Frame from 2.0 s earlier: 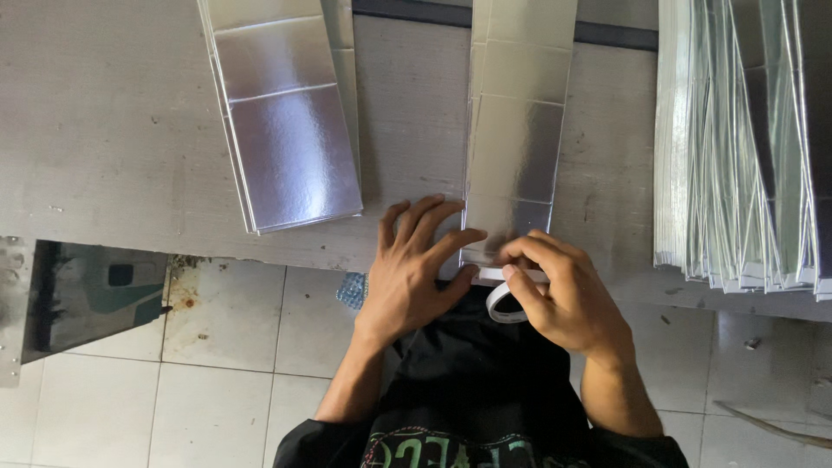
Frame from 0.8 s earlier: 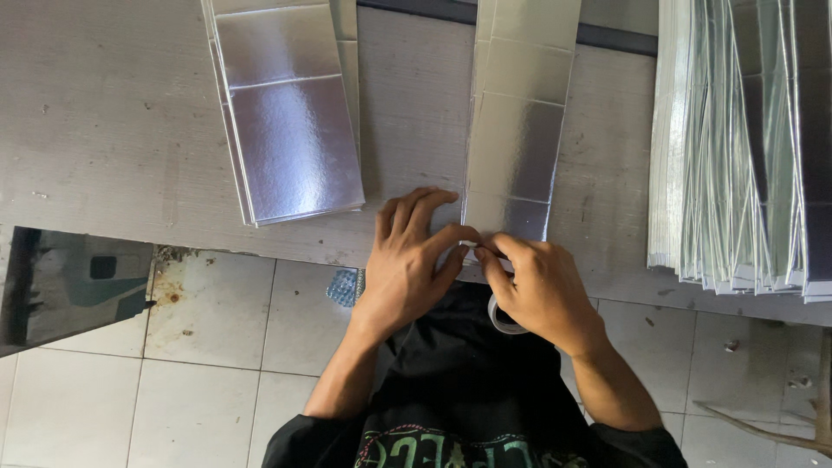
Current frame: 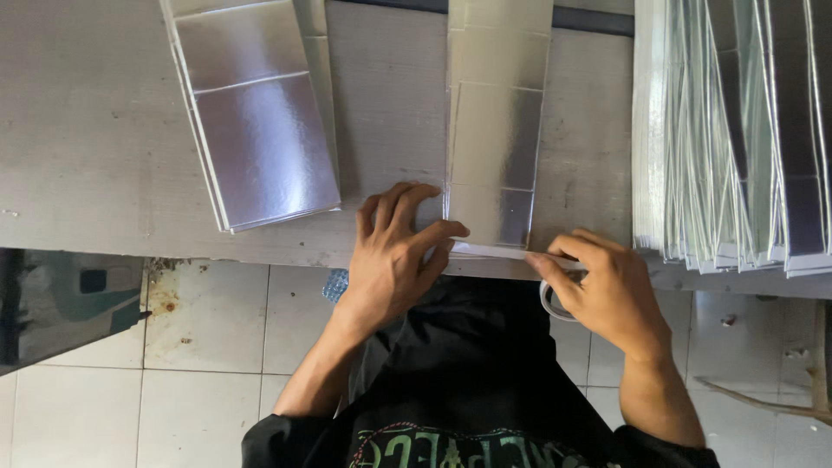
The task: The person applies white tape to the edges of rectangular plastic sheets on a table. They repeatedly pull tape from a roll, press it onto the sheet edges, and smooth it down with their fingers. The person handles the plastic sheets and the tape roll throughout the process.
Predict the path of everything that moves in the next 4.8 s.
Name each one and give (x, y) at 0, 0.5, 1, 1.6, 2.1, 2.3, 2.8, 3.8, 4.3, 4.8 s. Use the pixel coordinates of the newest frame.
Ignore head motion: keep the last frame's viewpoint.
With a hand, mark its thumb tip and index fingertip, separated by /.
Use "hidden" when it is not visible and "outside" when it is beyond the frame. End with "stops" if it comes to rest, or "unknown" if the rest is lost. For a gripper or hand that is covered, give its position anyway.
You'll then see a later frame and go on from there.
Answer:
white tape roll: (560, 294) (555, 289) (552, 290) (551, 285) (547, 294) (545, 296) (568, 326) (587, 316) (649, 348) (697, 373)
creased silver sheet: (497, 86) (497, 86) (497, 86) (497, 86) (497, 86) (497, 86) (497, 86) (521, 131) (652, 116) (802, 100)
left hand: (447, 243)/(458, 233) (451, 242)/(461, 234) (492, 244)/(467, 230) (469, 239)/(466, 226) (493, 234)/(528, 202) (525, 236)/(551, 191) (541, 241)/(550, 192) (568, 310)/(559, 250) (502, 260)/(493, 210) (478, 259)/(470, 216)
right hand: (532, 258)/(550, 267) (521, 249)/(560, 272) (517, 248)/(559, 271) (518, 251)/(555, 270) (536, 244)/(546, 263) (546, 245)/(543, 261) (586, 314)/(576, 320) (592, 280)/(610, 285) unknown

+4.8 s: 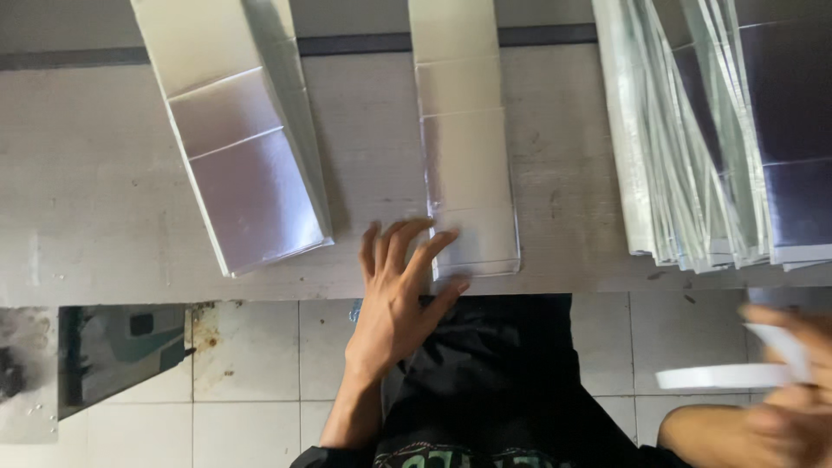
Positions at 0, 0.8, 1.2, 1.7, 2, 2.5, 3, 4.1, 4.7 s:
white tape roll: (725, 377) (474, 300) (486, 321) (485, 322) (484, 321) (572, 282) (561, 274) (562, 272) (555, 297)
left hand: (466, 276)/(454, 235) (438, 277)/(443, 274) (422, 269)/(444, 256) (426, 272)/(443, 257) (439, 269)/(444, 255) (437, 271)/(445, 253) (441, 266)/(447, 254) (456, 255)/(449, 226) (517, 251)/(522, 198)
right hand: (687, 321)/(740, 305) (470, 275)/(463, 272) (452, 270)/(459, 281) (454, 263)/(459, 275) (450, 261)/(460, 272) (523, 268)/(546, 261) (514, 262)/(557, 272) (513, 258)/(553, 268) (539, 258)/(550, 273)

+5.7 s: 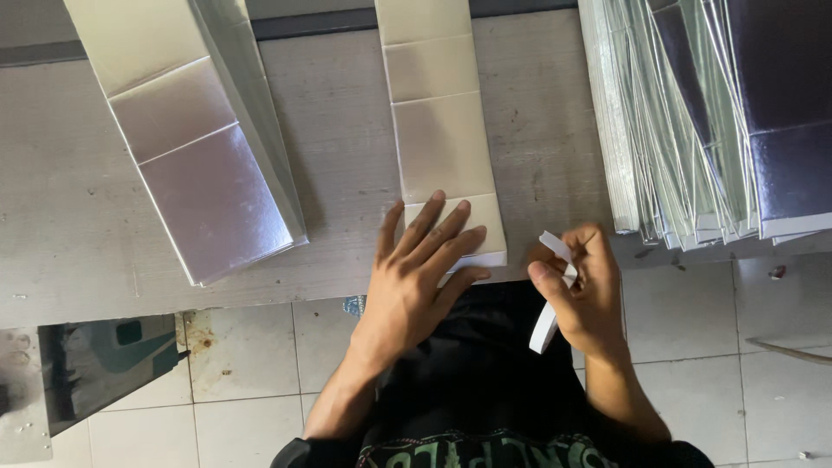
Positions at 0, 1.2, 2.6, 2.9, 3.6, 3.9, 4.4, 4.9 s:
white tape roll: (549, 320) (768, 353) (464, 284) (486, 285) (530, 287) (529, 277) (528, 278) (521, 301)
creased silver sheet: (437, 100) (810, 42) stops
left hand: (486, 271)/(480, 235) (452, 268)/(445, 217) (414, 267)/(415, 255) (418, 269)/(420, 252) (419, 267)/(421, 252) (420, 265)/(423, 250) (457, 256)/(428, 250) (484, 250)/(501, 204)
right hand: (534, 269)/(560, 260) (748, 318)/(757, 338) (433, 266)/(441, 269) (435, 271)/(444, 260) (497, 261)/(513, 267) (492, 256)/(516, 267) (494, 257)/(516, 261) (507, 253)/(513, 257)

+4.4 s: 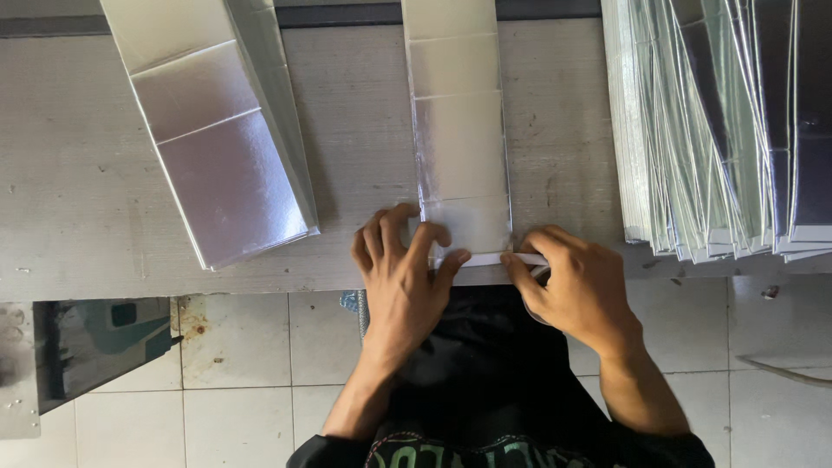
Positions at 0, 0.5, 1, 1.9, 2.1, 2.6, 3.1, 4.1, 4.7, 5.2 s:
white tape roll: (538, 279) (530, 302) (568, 338) (557, 331) (606, 333) outside (827, 342) (481, 325) (476, 328) (538, 298)
creased silver sheet: (458, 96) (458, 96) (458, 96) (490, 124) (498, 150) outside (824, 57) stops
left hand: (470, 253)/(441, 246) (498, 248)/(519, 204) (518, 244)/(518, 193) (565, 315)/(564, 294) (513, 309)/(498, 277) (481, 257)/(472, 223) (452, 263)/(448, 235) (403, 263)/(423, 250) (424, 266)/(428, 248) (423, 266)/(429, 249)
right hand: (506, 257)/(527, 262) (519, 254)/(523, 258) (562, 337)/(580, 342) (554, 273)/(570, 277) (601, 295)/(607, 290) outside outside (438, 266)/(444, 270) (436, 261)/(447, 266) (502, 275)/(519, 263)

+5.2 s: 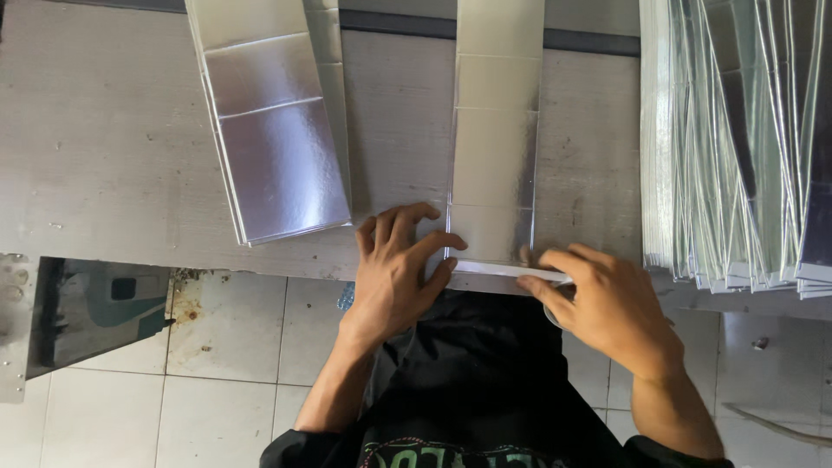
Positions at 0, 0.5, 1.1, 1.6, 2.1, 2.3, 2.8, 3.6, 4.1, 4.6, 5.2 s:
white tape roll: (558, 307) (561, 304) (559, 296) (559, 289) (553, 311) (582, 334) (562, 337) outside outside (813, 405) (508, 309)
creased silver sheet: (497, 110) (497, 110) (497, 110) (497, 110) (497, 110) (497, 110) (507, 120) (789, 241) outside (817, 129) (817, 129)
left hand: (450, 263)/(458, 248) (454, 263)/(462, 246) (492, 261)/(465, 247) (460, 258)/(462, 242) (532, 255)/(543, 207) (533, 256)/(540, 205) (536, 286)/(552, 249) (513, 267)/(506, 230) (516, 268)/(512, 232) (481, 267)/(481, 235) (433, 265)/(461, 250)
right hand: (525, 281)/(541, 272) (524, 268)/(558, 281) (516, 270)/(557, 280) (519, 266)/(555, 278) (552, 257)/(553, 274) (611, 379)/(602, 357) (556, 314)/(590, 312) outside outside outside/(807, 372) (486, 275)/(490, 288)

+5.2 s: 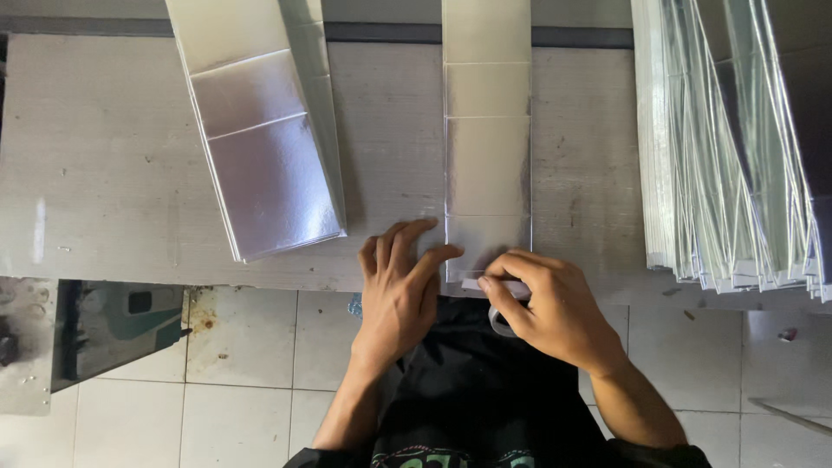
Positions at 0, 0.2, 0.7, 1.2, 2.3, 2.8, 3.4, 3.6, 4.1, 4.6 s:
white tape roll: (507, 312) (498, 321) (495, 325) (495, 326) hidden (567, 312) (564, 305) (564, 306) (563, 304) (555, 319)
left hand: (431, 270)/(458, 253) (432, 272)/(458, 254) (431, 273)/(457, 253) (437, 269)/(457, 253) (452, 276)/(457, 250) (451, 273)/(458, 251) (453, 273)/(460, 250) (468, 270)/(460, 250) (460, 268)/(451, 247) (523, 268)/(543, 211)
right hand: (484, 279)/(488, 291) (465, 272)/(473, 281) (463, 272)/(469, 280) (465, 273)/(470, 278) (462, 275)/(475, 269) (536, 280)/(556, 290) (524, 274)/(562, 292) (523, 275)/(563, 293) (521, 274)/(561, 291) (548, 275)/(550, 280)

